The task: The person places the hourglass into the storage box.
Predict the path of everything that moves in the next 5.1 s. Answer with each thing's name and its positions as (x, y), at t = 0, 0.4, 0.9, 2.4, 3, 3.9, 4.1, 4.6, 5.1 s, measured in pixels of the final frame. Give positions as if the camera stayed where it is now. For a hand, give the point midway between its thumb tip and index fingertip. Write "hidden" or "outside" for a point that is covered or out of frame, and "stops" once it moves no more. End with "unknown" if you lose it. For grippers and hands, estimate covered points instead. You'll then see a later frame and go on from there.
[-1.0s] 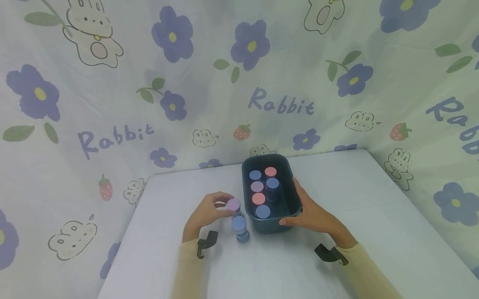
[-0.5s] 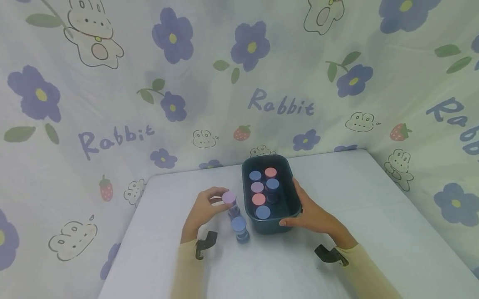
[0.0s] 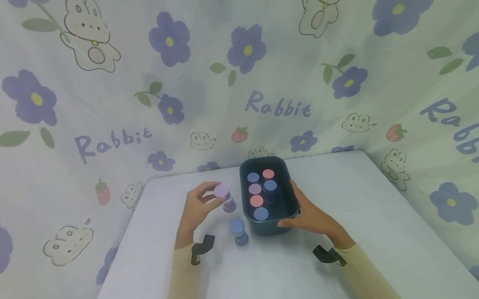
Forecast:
purple hourglass: (225, 199) (228, 192) (240, 186) (271, 194) (273, 198) (274, 202) stops
left hand: (214, 192) (216, 186) (227, 179) (263, 189) (265, 194) (265, 199) (266, 201) stops

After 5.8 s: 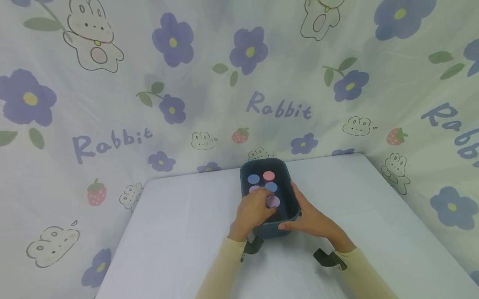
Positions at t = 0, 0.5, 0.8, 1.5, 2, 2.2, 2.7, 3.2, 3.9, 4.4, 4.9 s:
left hand: (266, 204) (266, 204) (266, 203) (257, 198) (226, 206) (220, 212) (218, 229) (222, 234) (230, 231) (230, 231) (223, 224)

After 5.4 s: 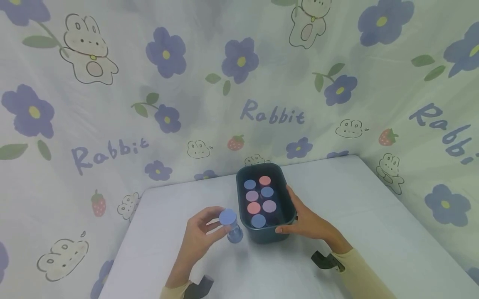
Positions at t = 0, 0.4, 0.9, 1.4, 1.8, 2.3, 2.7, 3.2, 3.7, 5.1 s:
blue hourglass: (231, 226) (236, 220) (234, 213) (247, 202) (257, 202) (268, 204) (272, 207) (274, 211) (275, 213) (275, 218)
left hand: (219, 220) (226, 212) (222, 207) (236, 196) (247, 194) (260, 198) (264, 200) (266, 206) (268, 211) (268, 217)

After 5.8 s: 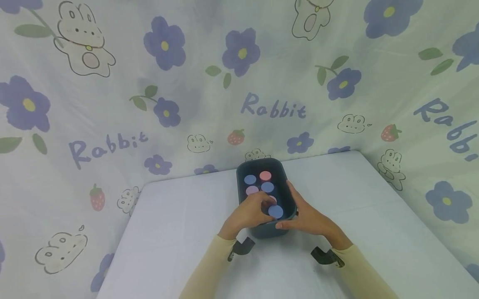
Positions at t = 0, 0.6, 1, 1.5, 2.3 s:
left hand: (267, 214) (267, 216) (267, 216) (268, 213) (233, 187)

